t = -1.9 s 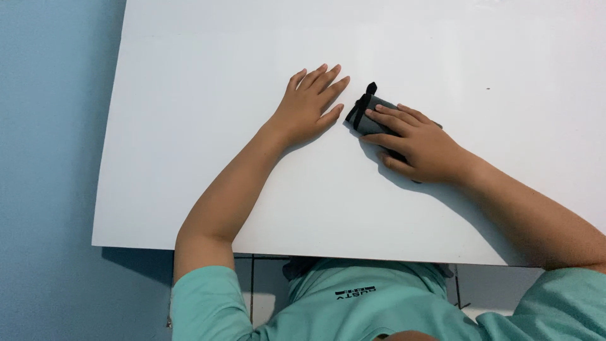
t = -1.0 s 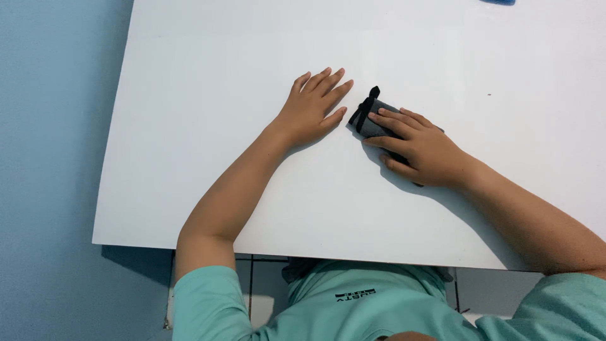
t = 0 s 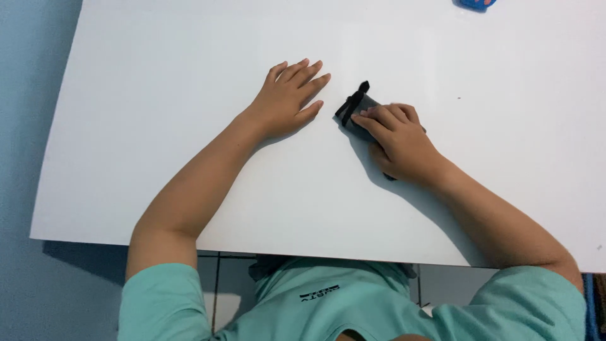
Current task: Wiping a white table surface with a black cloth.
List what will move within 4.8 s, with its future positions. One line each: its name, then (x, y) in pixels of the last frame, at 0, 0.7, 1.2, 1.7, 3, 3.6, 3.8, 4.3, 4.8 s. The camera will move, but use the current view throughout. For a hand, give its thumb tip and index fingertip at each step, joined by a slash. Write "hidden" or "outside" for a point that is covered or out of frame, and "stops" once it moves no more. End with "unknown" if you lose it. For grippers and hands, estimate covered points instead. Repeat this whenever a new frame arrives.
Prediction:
dark grey cloth with black trim: (379, 130) (376, 131) (388, 126) (387, 124) (388, 127) (387, 126) (387, 125) (361, 156) (391, 122)
right hand: (373, 147)/(355, 120) (367, 135)/(348, 115) (377, 133)/(351, 126) (374, 134)/(355, 127) (371, 136)/(355, 127) (376, 135)/(355, 127) (374, 135)/(354, 126) (352, 171)/(330, 157) (371, 140)/(360, 110)

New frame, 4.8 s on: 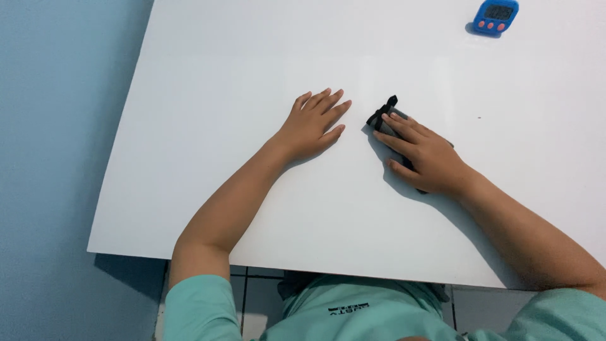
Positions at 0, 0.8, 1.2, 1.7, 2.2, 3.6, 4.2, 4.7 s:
dark grey cloth with black trim: (410, 144) (383, 173) (380, 177) (384, 168) (402, 150) stops
right hand: (391, 162)/(378, 133) (372, 204)/(354, 180) (367, 206)/(352, 179) (369, 199)/(354, 174) (382, 169)/(370, 148) (387, 170)/(372, 147) stops

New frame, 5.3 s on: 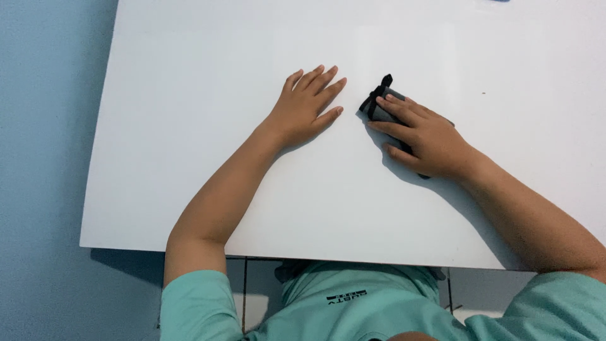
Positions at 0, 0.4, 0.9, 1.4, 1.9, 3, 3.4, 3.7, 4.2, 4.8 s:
dark grey cloth with black trim: (407, 127) (407, 125) (403, 132) (424, 113) (409, 124) (391, 144) (446, 95) (323, 117) (271, 84) (284, 82)
left hand: (340, 110)/(342, 81) (341, 108)/(343, 78) (342, 109)/(345, 79) (341, 106)/(344, 76) (340, 108)/(344, 77) (338, 108)/(343, 76) (338, 97)/(339, 64) (340, 112)/(341, 79) (287, 63)/(275, 31) (307, 81)/(286, 56)
right hand: (388, 146)/(374, 122) (389, 148)/(374, 124) (387, 152)/(371, 131) (411, 119)/(394, 104) (397, 128)/(381, 116) (382, 159)/(361, 141) (463, 86)/(488, 54) (446, 88)/(464, 53) (432, 96)/(440, 66) (431, 97)/(440, 67)

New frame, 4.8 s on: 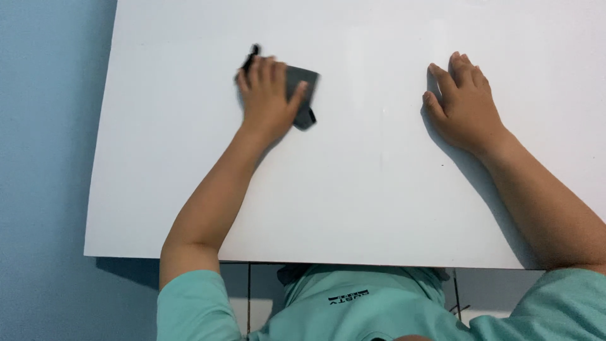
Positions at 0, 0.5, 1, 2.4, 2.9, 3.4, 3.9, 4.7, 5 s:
dark grey cloth with black trim: (280, 89) (276, 83) (225, 65) (383, 123) (396, 108) (416, 89) (418, 79) (363, 132) (416, 67)
left hand: (303, 87)/(282, 64) (292, 78)/(284, 53) (234, 60)/(208, 48) (306, 101)/(312, 89) (306, 101)/(310, 88) (307, 100)/(311, 87) (307, 96)/(311, 84) stops
right hand: (428, 95)/(436, 64) (429, 96)/(436, 65) (430, 96)/(435, 65) (389, 149)/(382, 121) (395, 138)/(380, 114) (406, 120)/(399, 90) (409, 115)/(397, 85) (372, 171)/(351, 139) (424, 100)/(413, 70)

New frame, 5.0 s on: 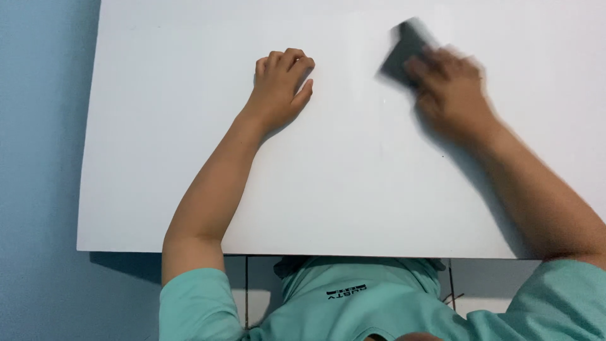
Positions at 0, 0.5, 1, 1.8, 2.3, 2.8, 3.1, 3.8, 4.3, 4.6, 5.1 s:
dark grey cloth with black trim: (417, 63) (408, 81) (369, 79) (228, 92) (295, 75) (260, 66) (340, 103) (268, 65) (412, 100) (438, 88) (405, 111)
left hand: (309, 85)/(313, 71) (305, 87)/(308, 69) (308, 75)/(302, 54) (296, 68)/(261, 31) (344, 101)/(323, 54) (300, 74)/(270, 36) (350, 132)/(362, 90) (299, 81)/(274, 39) (308, 66)/(303, 35) (325, 93)/(324, 64) (321, 97)/(320, 69)
right hand: (423, 95)/(413, 66) (417, 108)/(399, 84) (453, 75)/(478, 37) (453, 87)/(463, 57) (455, 87)/(464, 58) (454, 87)/(463, 56) (457, 85)/(465, 55) (453, 88)/(462, 58) (450, 84)/(470, 43) (414, 113)/(407, 87) (405, 133)/(391, 103)

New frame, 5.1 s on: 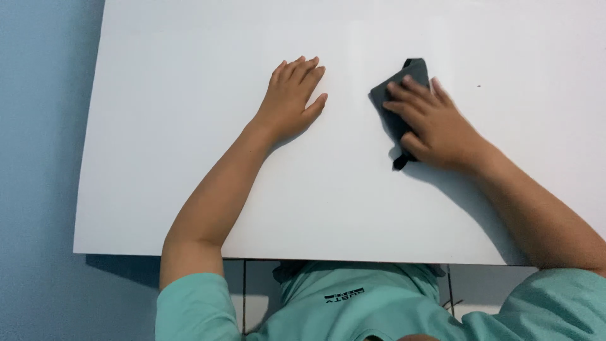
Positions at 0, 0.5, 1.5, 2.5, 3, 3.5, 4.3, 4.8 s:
dark grey cloth with black trim: (404, 112) (433, 96) (331, 101) (305, 83) (281, 70) (307, 83) (292, 76) (326, 101)
left hand: (320, 98)/(319, 69) (324, 96)/(321, 67) (327, 104)/(347, 77) (326, 95)/(320, 56) (302, 75)/(290, 41) (334, 101)/(321, 60) (320, 90)/(303, 52) (347, 124)/(349, 83)
right hand: (404, 134)/(391, 104) (422, 114)/(425, 81) (422, 95)/(434, 63) stops

